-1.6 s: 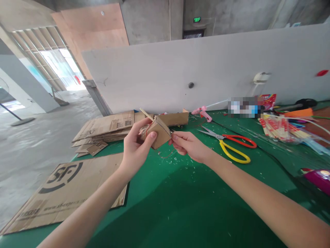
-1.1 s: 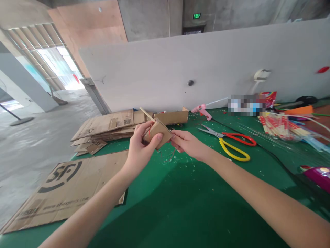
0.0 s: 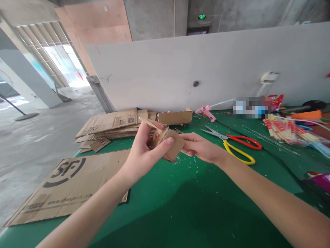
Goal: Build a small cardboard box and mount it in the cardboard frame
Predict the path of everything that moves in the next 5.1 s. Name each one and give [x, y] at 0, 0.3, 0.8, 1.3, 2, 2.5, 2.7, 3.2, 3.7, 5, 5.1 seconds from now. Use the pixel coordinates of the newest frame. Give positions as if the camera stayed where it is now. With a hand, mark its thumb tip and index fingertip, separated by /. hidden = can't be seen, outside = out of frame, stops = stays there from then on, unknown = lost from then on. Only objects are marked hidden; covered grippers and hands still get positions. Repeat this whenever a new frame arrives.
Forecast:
small cardboard box: [170, 144] [170, 144] [170, 143] [163, 140] [166, 143] [174, 153] [174, 153] [173, 154] [173, 151] [173, 154] [173, 154]
short wooden stick: [161, 130] [161, 130] [160, 129] [166, 131] [168, 136] [173, 148] [173, 148] [172, 149] [172, 147] [173, 150] [173, 150]
left hand: [172, 140]/[162, 131] [172, 139]/[162, 131] [171, 137]/[162, 129] [173, 145]/[165, 135] [173, 150]/[167, 126] [162, 151]/[162, 153] [160, 152]/[162, 155] [163, 151]/[162, 154] [160, 150]/[161, 154] [165, 154]/[161, 159] [165, 155]/[160, 158]
right hand: [177, 141]/[176, 150] [179, 140]/[180, 148] [178, 147]/[179, 148] [166, 160]/[165, 123] [180, 142]/[174, 146] [183, 147]/[179, 149] [182, 147]/[179, 149] [182, 147]/[177, 150] [182, 147]/[178, 150] [183, 152]/[182, 150] [183, 153]/[182, 150]

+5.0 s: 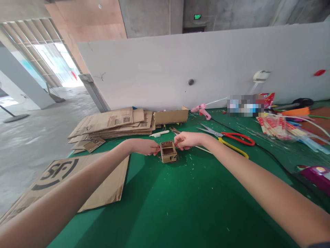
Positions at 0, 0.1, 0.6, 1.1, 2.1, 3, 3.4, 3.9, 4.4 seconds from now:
small cardboard box: [168, 152] [168, 152] [168, 150] [165, 146] [165, 143] [163, 147] [163, 147] [163, 147] [163, 154]
short wooden stick: [168, 147] [167, 148] [167, 145] [173, 142] [171, 139] hidden hidden hidden [151, 154]
left hand: [159, 152]/[156, 157] [160, 152]/[155, 156] [158, 146]/[156, 153] [154, 148]/[152, 152] [157, 142]/[153, 149] [160, 155]/[150, 153] [159, 154]/[150, 153] [160, 155]/[151, 154] [159, 166]/[157, 140]
right hand: [178, 149]/[176, 148] [178, 150]/[176, 147] [177, 146]/[177, 145] [175, 143]/[172, 145] [172, 141]/[176, 142] [168, 154]/[175, 148] [165, 157]/[174, 148] [166, 157]/[174, 149] [167, 165]/[174, 155]

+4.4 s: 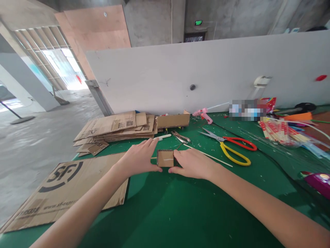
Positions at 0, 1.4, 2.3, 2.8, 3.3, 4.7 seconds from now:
small cardboard box: [166, 158] [121, 129] [142, 132] [149, 136] [149, 136] [150, 138]
short wooden stick: [155, 158] [162, 147] [166, 133] [164, 136] [164, 137] [168, 143]
left hand: [162, 171]/[160, 145] [110, 124]/[118, 125] [134, 128]/[138, 128] [141, 130]/[146, 128] [141, 132]/[147, 130] [145, 135]/[150, 133]
right hand: [170, 170]/[177, 160] [180, 149]/[178, 152] [186, 141]/[181, 137] [183, 145]/[180, 144] [182, 147]/[179, 144] [179, 150]/[176, 153]

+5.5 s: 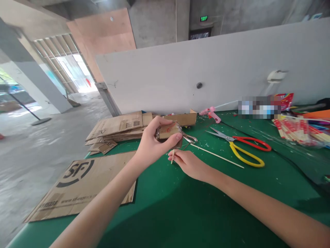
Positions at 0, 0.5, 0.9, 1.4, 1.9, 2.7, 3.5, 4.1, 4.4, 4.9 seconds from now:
small cardboard box: [169, 133] [169, 133] [170, 133] [171, 135] [167, 132] [167, 130] [160, 131] [164, 130] stops
left hand: [180, 134]/[173, 126] [178, 128]/[171, 123] [179, 127]/[175, 123] [180, 135]/[175, 129] [175, 132]/[170, 128] [174, 133]/[169, 126] [152, 129]/[153, 128] [155, 126]/[156, 125] [155, 127]/[158, 123] [154, 128]/[158, 119]
right hand: [173, 155]/[169, 159] [172, 149]/[170, 154] [171, 149]/[172, 155] [172, 151]/[171, 154] [177, 142]/[169, 125] [171, 137]/[169, 124] [162, 137]/[158, 122] [164, 137]/[160, 120] stops

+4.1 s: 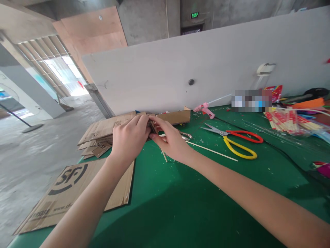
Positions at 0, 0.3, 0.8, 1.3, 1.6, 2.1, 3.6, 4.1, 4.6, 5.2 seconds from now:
thin wire: hidden hidden hidden hidden hidden hidden [174, 150] [174, 150] [174, 150] [184, 145]
left hand: [143, 125]/[145, 124] [143, 126]/[147, 122] [142, 127]/[146, 118] [142, 126]/[146, 118] [143, 126]/[150, 120] [141, 126]/[148, 122] [143, 127]/[150, 122] [146, 130]/[154, 128] [147, 131]/[154, 129] [145, 130]/[155, 126]
right hand: [152, 136]/[147, 118] [152, 137]/[147, 119] [152, 137]/[147, 119] [153, 137]/[148, 120] [153, 137]/[149, 119] [152, 137]/[148, 119] [160, 133]/[152, 115] [197, 146]/[197, 140] [198, 151]/[200, 149] [200, 137]/[205, 139]

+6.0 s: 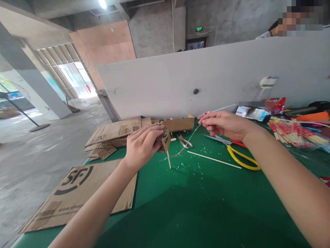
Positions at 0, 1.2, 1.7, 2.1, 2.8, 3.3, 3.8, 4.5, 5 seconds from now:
small cardboard box: [164, 139] [168, 132] stops
thin wire: [190, 138] [182, 140] [184, 141] [172, 123] [172, 121] [171, 120] stops
left hand: [155, 137]/[164, 134] [164, 130]/[169, 125] [161, 126]/[167, 121] [164, 126]/[168, 122] [165, 124]/[168, 119] [164, 124]/[168, 120] [164, 124]/[168, 121] [163, 125]/[168, 121] [166, 124]/[167, 122]
right hand: [202, 122]/[200, 124] [176, 115]/[176, 123] [173, 116]/[173, 120] [174, 117]/[173, 120] [173, 117]/[173, 120] [173, 115]/[173, 119] [173, 116]/[173, 120] [174, 116]/[172, 121] [174, 118]/[172, 122]

